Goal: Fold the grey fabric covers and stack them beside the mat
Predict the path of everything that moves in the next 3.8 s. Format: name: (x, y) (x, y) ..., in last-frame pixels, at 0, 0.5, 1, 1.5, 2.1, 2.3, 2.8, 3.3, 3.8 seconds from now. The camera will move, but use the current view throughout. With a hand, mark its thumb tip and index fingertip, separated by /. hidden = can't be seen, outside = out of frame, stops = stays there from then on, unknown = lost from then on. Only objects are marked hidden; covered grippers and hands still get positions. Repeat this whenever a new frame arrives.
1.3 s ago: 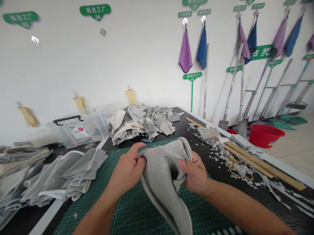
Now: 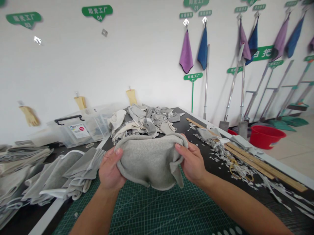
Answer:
grey fabric cover with white trim: (150, 160) (152, 163) (151, 169) (156, 164) (155, 167) (157, 165) (155, 164) (157, 163) (158, 165)
left hand: (120, 148)/(126, 145) (118, 139)/(130, 135) (133, 146)/(127, 133) (138, 146)/(143, 145) (126, 149)/(133, 138) (125, 144)/(132, 136) (132, 143)/(133, 144) (130, 142)/(121, 150) (123, 138)/(123, 142)
right hand: (176, 145)/(174, 146) (178, 144)/(173, 142) (169, 146)/(168, 140) (170, 140)/(168, 145) (172, 137)/(172, 143) (170, 142)/(168, 145) (175, 137)/(174, 139) (176, 134)/(183, 140) (179, 132)/(178, 134)

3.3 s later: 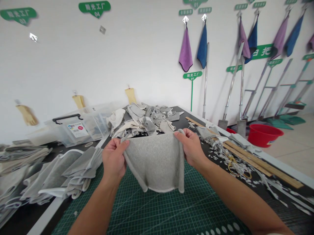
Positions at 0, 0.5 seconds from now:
left hand: (129, 140)/(120, 149) (122, 137)/(122, 140)
right hand: (175, 132)/(182, 138) (178, 130)/(177, 132)

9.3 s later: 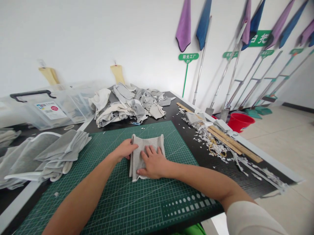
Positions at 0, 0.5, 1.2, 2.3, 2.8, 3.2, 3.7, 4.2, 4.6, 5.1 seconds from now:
grey fabric cover with white trim: (146, 151) (148, 149) (147, 149) (148, 147) (145, 149) (144, 148) (144, 148) (137, 151) (136, 151) (144, 150)
left hand: (138, 146)/(137, 145) (141, 152)/(141, 150) (138, 154)/(139, 152) (136, 148)/(135, 147) (133, 147)/(132, 150) (131, 147)/(130, 148) (130, 147)/(129, 147) (125, 143)/(124, 144) (124, 142)/(124, 143) (134, 140)/(134, 140)
right hand: (137, 173)/(141, 151) (137, 169)/(143, 149) (137, 165)/(145, 147) (138, 162)/(145, 151) (139, 162)/(145, 151) (139, 161)/(145, 150) (139, 162)/(145, 150) (137, 167)/(144, 153) (135, 177)/(142, 154) unknown

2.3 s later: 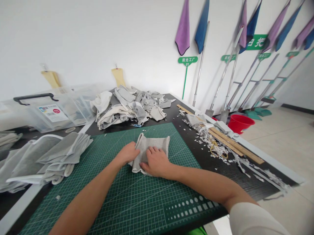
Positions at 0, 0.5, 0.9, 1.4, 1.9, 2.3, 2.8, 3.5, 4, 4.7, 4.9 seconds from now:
grey fabric cover with white trim: (150, 149) (147, 151) (146, 150) (146, 150) (139, 153) (138, 153) (146, 152) (151, 160) (151, 161) (150, 163) (150, 160)
left hand: (137, 150)/(137, 149) (135, 149)/(134, 152) (133, 149)/(132, 150) (132, 149)/(130, 149) (127, 146)/(125, 146) (126, 144)/(126, 145) (136, 142)/(136, 142) (155, 150)/(156, 150) (154, 154)/(157, 153) (157, 158)/(157, 154) (161, 163)/(154, 158)
right hand: (140, 164)/(147, 153) (141, 164)/(147, 153) (141, 163)/(147, 152) (141, 164)/(147, 152) (139, 170)/(146, 155) (138, 179)/(144, 156) unknown

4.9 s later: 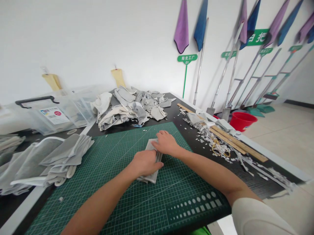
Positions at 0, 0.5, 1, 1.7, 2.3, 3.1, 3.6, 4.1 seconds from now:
grey fabric cover with white trim: (151, 160) (151, 154) (152, 161) (150, 143) (151, 145) (156, 142) (176, 117) (177, 116)
left hand: (162, 163)/(155, 158) (169, 170)/(162, 160) (161, 150)/(155, 147) (147, 135)/(148, 132) (147, 135)/(146, 131) (156, 144)/(159, 140) (171, 164)/(172, 166) (166, 159)/(160, 145)
right hand: (153, 141)/(157, 138) (159, 145)/(162, 142) (160, 136)/(160, 136) (156, 133)/(160, 113) (152, 137)/(152, 137) (155, 134)/(157, 135) (182, 109)/(182, 108) (185, 111)/(184, 108)

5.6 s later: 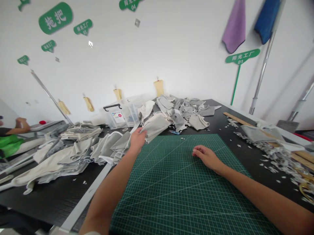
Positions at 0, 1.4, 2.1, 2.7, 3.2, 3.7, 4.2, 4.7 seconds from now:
grey fabric cover with white trim: (155, 126) (125, 145) stops
left hand: (145, 131)/(146, 130) (115, 138)/(116, 138) (166, 158)/(168, 154) (169, 159)/(159, 150) (199, 152)/(196, 146) (191, 146)/(193, 146) (183, 127)/(181, 126) (185, 121)/(183, 119)
right hand: (194, 150)/(193, 151) (194, 152)/(194, 152) (195, 152)/(194, 152) (194, 153)/(194, 153) (209, 145)/(204, 144) (201, 148)/(200, 147) (200, 149)/(199, 149) (201, 150)/(200, 149)

